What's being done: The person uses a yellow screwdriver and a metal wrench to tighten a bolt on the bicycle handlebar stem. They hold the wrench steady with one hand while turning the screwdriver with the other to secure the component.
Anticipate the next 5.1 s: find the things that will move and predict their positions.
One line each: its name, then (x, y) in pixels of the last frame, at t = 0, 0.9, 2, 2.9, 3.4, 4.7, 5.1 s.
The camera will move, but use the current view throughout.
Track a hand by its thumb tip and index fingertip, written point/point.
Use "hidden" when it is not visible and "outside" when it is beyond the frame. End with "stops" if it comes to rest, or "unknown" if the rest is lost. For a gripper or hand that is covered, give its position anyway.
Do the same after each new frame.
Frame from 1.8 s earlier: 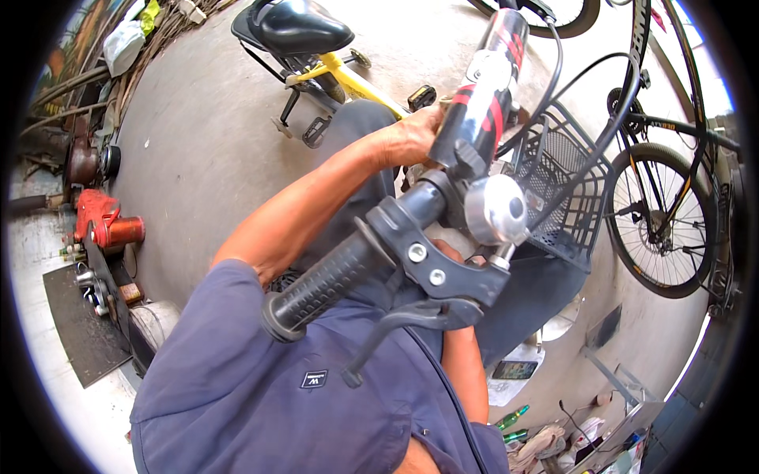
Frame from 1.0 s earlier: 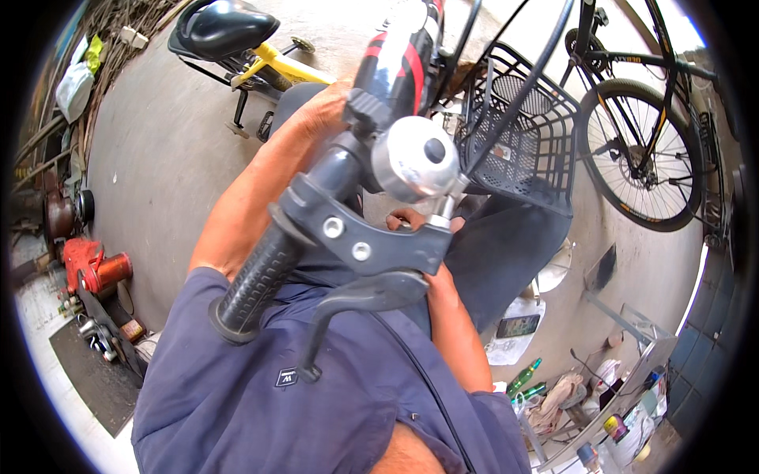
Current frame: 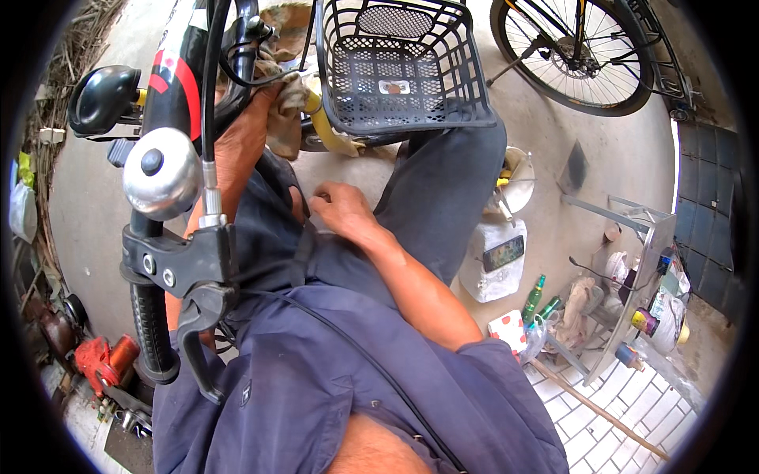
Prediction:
dirty beige rag: (288, 113) (155, 71) hidden hidden hidden hidden hidden
left hand: (267, 86)/(262, 72) (161, 90)/(152, 73) (167, 105)/(164, 93) (169, 85)/(169, 78) (168, 76)/(169, 70) (150, 106)/(156, 104) (140, 105)/(146, 106)
right hand: (313, 196)/(317, 199) (328, 198)/(331, 194) (308, 198)/(305, 197) (295, 198)/(301, 198) (289, 198)/(293, 197) (499, 185)/(495, 190) (484, 176)/(484, 192)

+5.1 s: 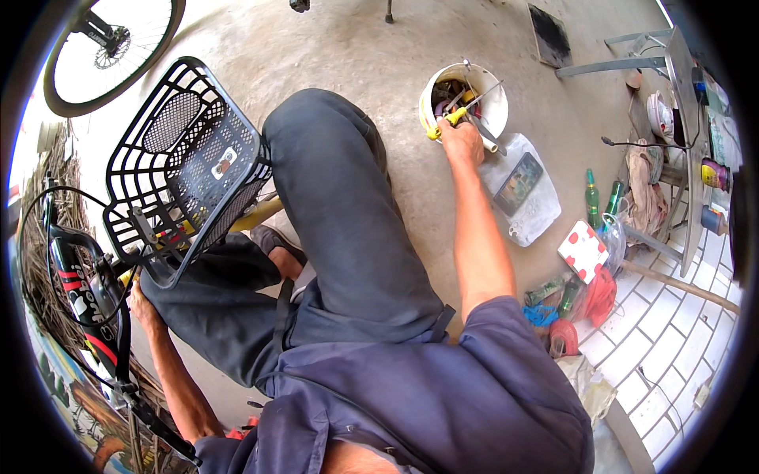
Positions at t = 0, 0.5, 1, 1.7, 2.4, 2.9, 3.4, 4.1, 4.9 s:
yellow-handled screwdriver: (457, 116) (485, 127) (486, 169) (514, 144) (491, 167) (462, 161) (285, 300) (318, 245) (309, 237)
left hand: (134, 281)/(140, 274) (134, 281)/(141, 275) (132, 282)/(139, 276) (134, 283)/(141, 279) (135, 284)/(142, 280) (163, 312)/(157, 302) (301, 310)/(315, 259) (337, 241)/(351, 249) (329, 236)/(340, 246)
right hand: (438, 118)/(455, 132) (477, 118)/(472, 125) (471, 165)/(470, 168) (494, 142)/(495, 148) (489, 176)/(497, 167) (470, 175)/(453, 163) (306, 324)/(293, 287) (446, 106)/(438, 96) (451, 124)/(441, 119)

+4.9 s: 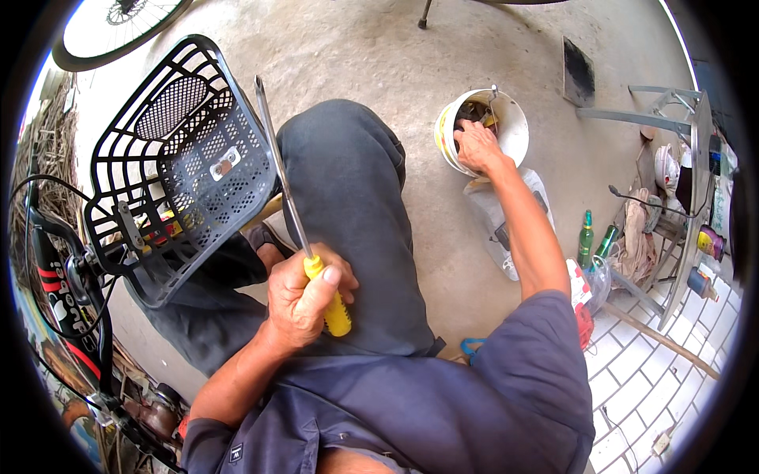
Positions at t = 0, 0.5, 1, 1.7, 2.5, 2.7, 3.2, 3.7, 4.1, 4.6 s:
dark flat metal file: hidden hidden (482, 141) (519, 155) (520, 163) stops
right hand: (465, 146)/(455, 138) (513, 162)/(505, 147) (490, 157)/(499, 150) (522, 163)/(532, 162) (478, 120)/(483, 120) (503, 137)/(517, 137) (467, 144)/(471, 147) (459, 140)/(462, 139) (516, 136)/(518, 139) (464, 157)/(466, 149)

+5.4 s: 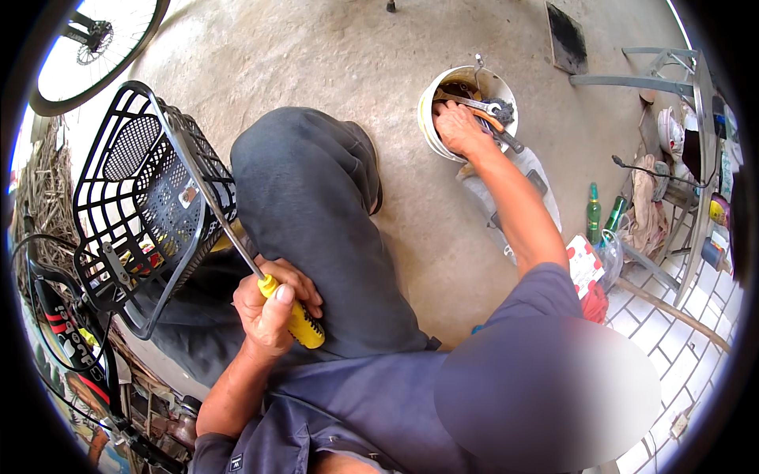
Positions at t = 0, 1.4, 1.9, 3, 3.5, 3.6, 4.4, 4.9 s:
yellow-handled screwdriver: (268, 286) (264, 286) (256, 285) (274, 272) (286, 276) (288, 277) (317, 272) (277, 327)
flat multi-hole metal wrench: (513, 251) (513, 251) (513, 251) (512, 246) (492, 166) (488, 163) (488, 153) (511, 144)
left hand: (286, 285)/(300, 292) (281, 286)/(292, 292) (272, 282)/(285, 291) (290, 270)/(305, 280) (301, 276)/(313, 282) (304, 275)/(314, 282) (331, 284)/(325, 277) (284, 340)/(279, 328)
right hand: (443, 123)/(439, 121) (437, 122)/(437, 121) (443, 159)/(448, 156) (518, 242)/(513, 247) (491, 174)/(485, 181) (488, 165)/(481, 175) (494, 151)/(485, 154) (522, 144)/(513, 141)

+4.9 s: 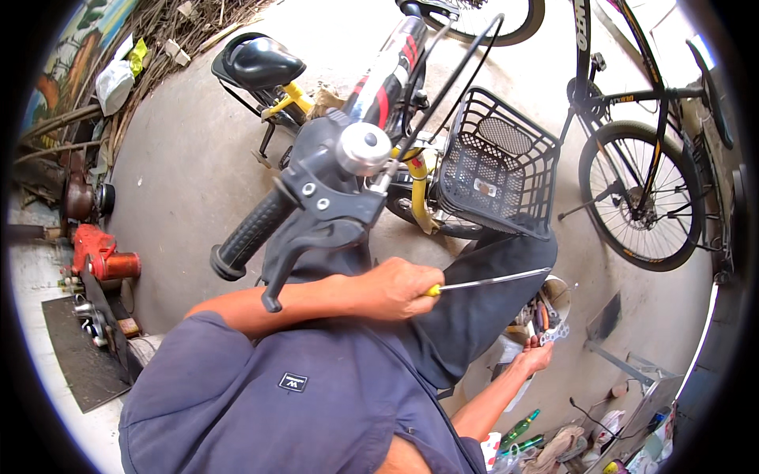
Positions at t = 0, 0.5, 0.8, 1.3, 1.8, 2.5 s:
yellow-handled screwdriver: (436, 289) (345, 359) (212, 281) (149, 202) (172, 134) (186, 92)
flat multi-hole metal wrench: (550, 335) (604, 233) (406, 197) (148, 175) (81, 58) (174, 21)
left hand: (430, 300)/(432, 290) (350, 388)/(344, 363) (203, 283)/(247, 296) (126, 150)/(179, 194) (151, 111)/(204, 154) (148, 46)/(217, 50)
right hand: (552, 341)/(547, 337) (613, 274)/(592, 259) (491, 258)/(462, 229) (310, 232)/(315, 190) (244, 198)/(267, 137) (238, 245)/(357, 129)

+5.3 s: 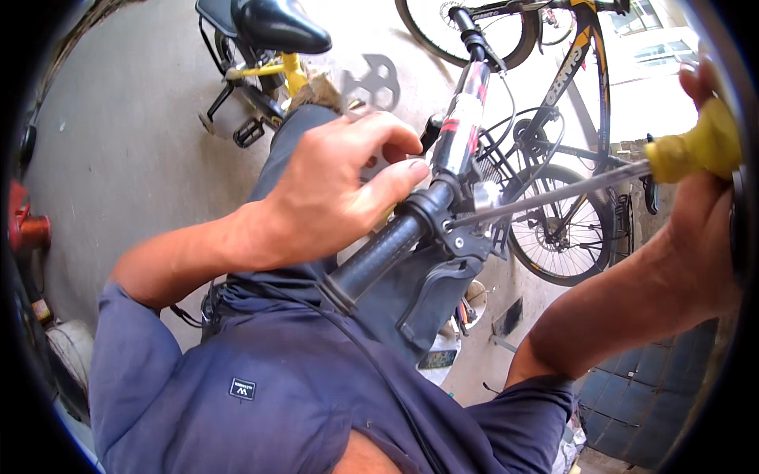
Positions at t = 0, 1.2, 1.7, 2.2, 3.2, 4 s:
yellow-handled screwdriver: (664, 161) hidden (731, 235) (657, 229) (654, 228) (676, 233)
flat multi-hole metal wrench: (370, 107) (421, 169) (431, 170) (456, 168) (469, 169) (465, 169)
left hand: (416, 172)/(415, 159) (421, 240)/(431, 220) (428, 241)/(445, 224) (435, 243)/(454, 225) (437, 243)/(441, 222) (439, 240)/(442, 221)

